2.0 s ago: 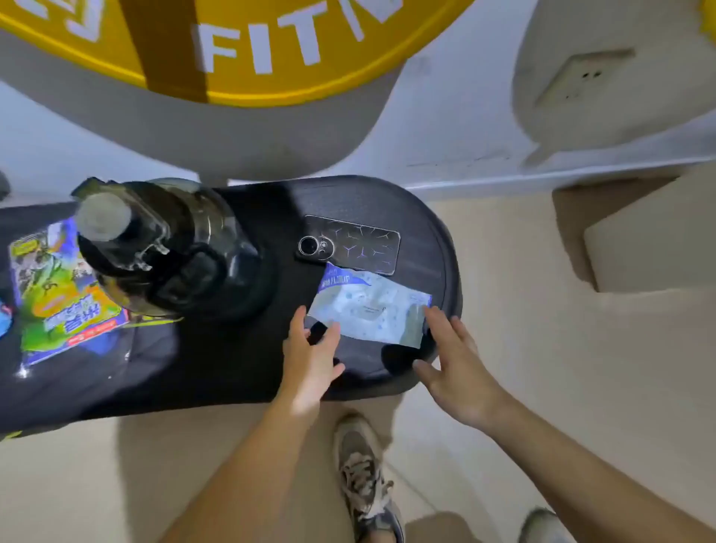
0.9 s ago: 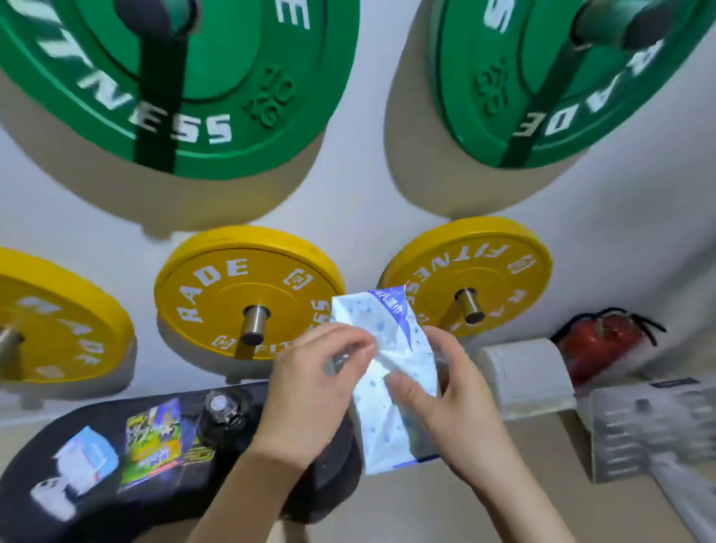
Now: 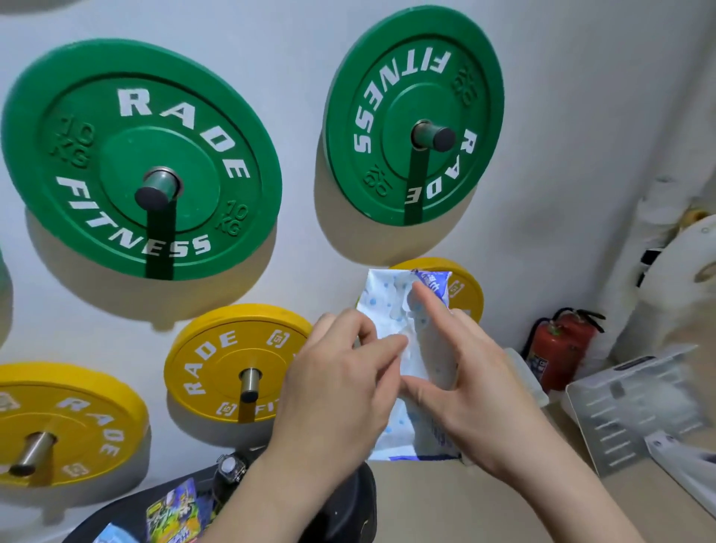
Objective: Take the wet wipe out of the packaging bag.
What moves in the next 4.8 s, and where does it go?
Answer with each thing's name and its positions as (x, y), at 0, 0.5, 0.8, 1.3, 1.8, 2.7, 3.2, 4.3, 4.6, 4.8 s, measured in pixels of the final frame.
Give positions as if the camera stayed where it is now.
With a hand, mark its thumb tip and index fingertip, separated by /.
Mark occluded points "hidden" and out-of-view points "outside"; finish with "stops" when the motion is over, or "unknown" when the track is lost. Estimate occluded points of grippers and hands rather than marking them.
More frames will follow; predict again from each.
light blue wet wipe packet: (409, 365) (410, 376) (415, 370) (413, 376) (401, 389) (347, 395) (330, 473) (298, 481) stops
white wet wipe: hidden (396, 327) (390, 324) (332, 360) (317, 400) (297, 454) (299, 500) (355, 391) (418, 399) (478, 420)
left hand: (396, 353)/(405, 343) (382, 319)/(389, 322) (409, 332)/(400, 320) (373, 339)/(351, 313) (399, 348)/(394, 338) (329, 378)/(329, 369) (317, 452)/(317, 456) (342, 392)/(344, 401) (409, 388)/(421, 386) (479, 392)/(465, 388)
right hand: (391, 376)/(412, 281) (400, 378)/(415, 294) (402, 358)/(411, 293) (411, 368)/(412, 303) (402, 357)/(398, 340) (333, 380)/(354, 344) (332, 451)/(333, 429) (369, 384)/(358, 388) (426, 382)/(422, 384) (486, 372)/(472, 380)

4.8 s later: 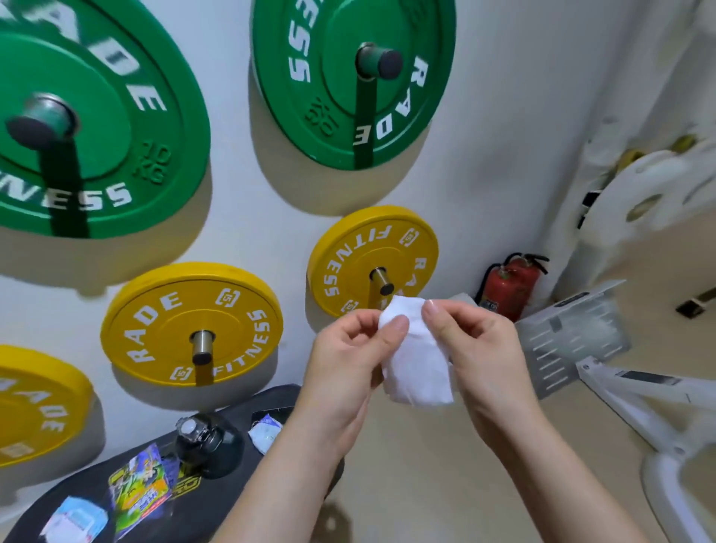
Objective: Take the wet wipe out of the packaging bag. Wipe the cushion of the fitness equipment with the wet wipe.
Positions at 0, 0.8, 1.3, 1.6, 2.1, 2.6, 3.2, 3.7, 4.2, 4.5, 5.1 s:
white wet wipe: (415, 353) (368, 495) outside outside outside outside outside outside outside outside outside
left hand: (415, 324)/(404, 322) (380, 444)/(375, 412) (443, 510)/(446, 503) outside outside outside outside outside outside outside outside
right hand: (424, 304)/(410, 314) (421, 443)/(429, 438) (585, 536)/(571, 525) outside outside outside outside outside outside outside outside

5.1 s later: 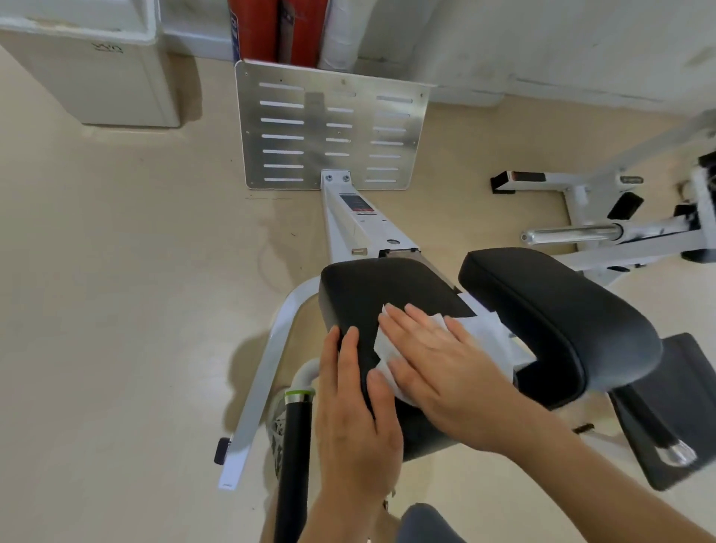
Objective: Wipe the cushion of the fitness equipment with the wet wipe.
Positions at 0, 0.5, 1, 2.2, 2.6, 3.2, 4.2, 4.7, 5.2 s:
white wet wipe: (453, 339) (438, 358) (487, 331) (438, 277) (431, 320) (350, 315) (409, 406) (434, 445) (426, 451)
left hand: (374, 372)/(353, 326) (383, 367)/(365, 337) (476, 351)/(467, 331) (474, 336)/(467, 300) (424, 374)/(417, 325) (292, 437)/(300, 406) (490, 377)/(476, 326) (494, 381)/(493, 333) (492, 382)/(486, 332)
right hand: (390, 361)/(376, 310) (443, 360)/(435, 311) (490, 327)/(490, 312) (422, 306)/(403, 285) (404, 392)/(370, 343) (324, 374)/(352, 381) unknown

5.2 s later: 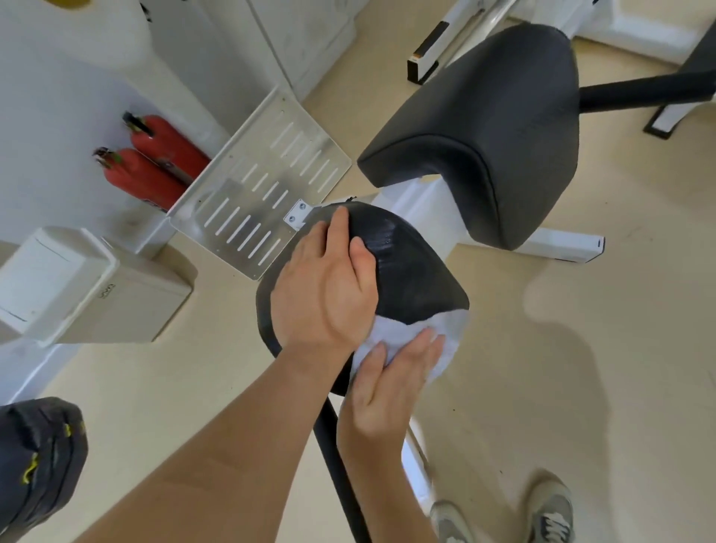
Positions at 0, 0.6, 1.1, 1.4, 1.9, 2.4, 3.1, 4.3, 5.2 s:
white wet wipe: (405, 338) (392, 192) (467, 54) (433, 75) (357, 152) (395, 105) (478, 2) (445, 90) (366, 133)
left hand: (353, 239)/(342, 207) (347, 229)/(338, 200) (461, 112)/(447, 82) (427, 118)/(437, 111) (382, 130)/(388, 130) (364, 124)/(383, 132) outside (447, 62)/(417, 98) (398, 79)/(384, 74)
right hand: (381, 342)/(429, 326) (413, 182)/(412, 220) (468, 85)/(427, 91) (430, 96)/(425, 118) (356, 164)/(348, 161) (400, 120)/(377, 118) outside/(454, 0) (444, 67)/(454, 85) (375, 143)/(383, 156)

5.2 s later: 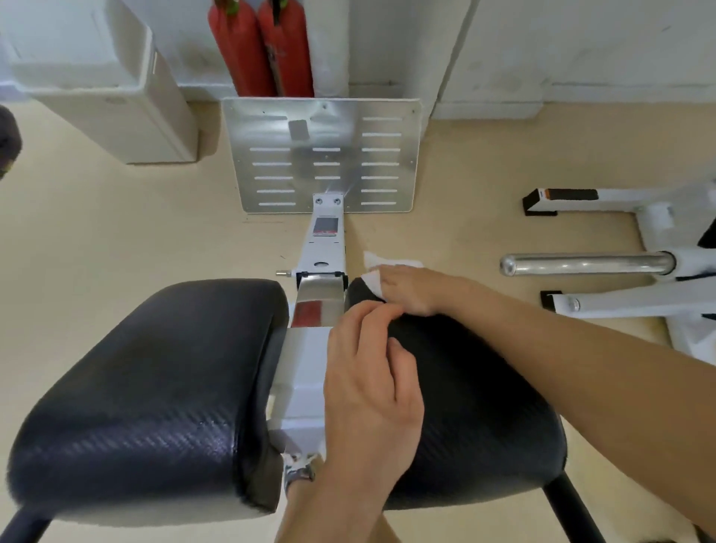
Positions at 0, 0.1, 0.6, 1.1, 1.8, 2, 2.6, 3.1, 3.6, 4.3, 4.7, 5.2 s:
white wet wipe: (380, 274) (351, 281) (411, 361) (426, 443) (504, 483) (516, 481) (445, 499) (427, 462) (421, 476) (372, 523) (421, 472) (419, 406)
left hand: (391, 339)/(399, 304) (361, 320)/(366, 286) (393, 313)/(381, 313) (408, 411)/(363, 352) (502, 504)/(567, 459) (524, 522)/(585, 484) (398, 532)/(453, 527) (428, 459)/(430, 393) (408, 466)/(377, 388) (359, 509)/(351, 458) (405, 461)/(360, 393) (254, 447)/(263, 408)
right hand: (372, 296)/(376, 302) (344, 325)/(350, 333) (438, 339)/(408, 333) (454, 338)/(435, 320) outside/(551, 533) outside/(481, 533) outside/(482, 542) outside/(457, 499) (472, 507)/(465, 457) (393, 510)/(353, 483) (477, 402)/(470, 350) (364, 391)/(354, 345)

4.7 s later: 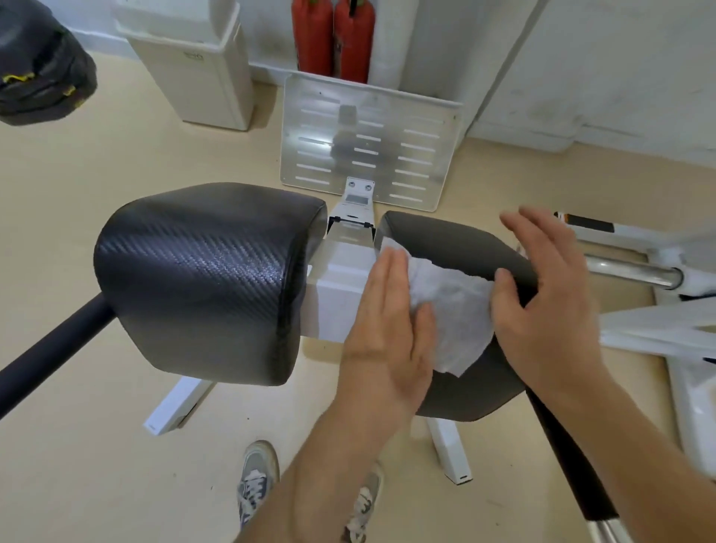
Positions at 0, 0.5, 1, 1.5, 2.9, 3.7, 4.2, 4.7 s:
white wet wipe: (445, 312) (448, 273) (361, 243) (338, 248) (350, 227) (334, 329) (346, 319) (346, 270)
left hand: (433, 299)/(402, 243) (306, 263)/(314, 246) (297, 248)/(295, 232) (269, 222)/(283, 223) (306, 193)/(327, 190) (286, 201)/(313, 197) stops
right hand: (503, 264)/(505, 210) (406, 240)/(396, 224) (334, 231)/(336, 224) (323, 259)/(327, 260) (336, 254)/(333, 250) (291, 349)/(331, 316) (322, 275)/(329, 302) (273, 270)/(305, 283)

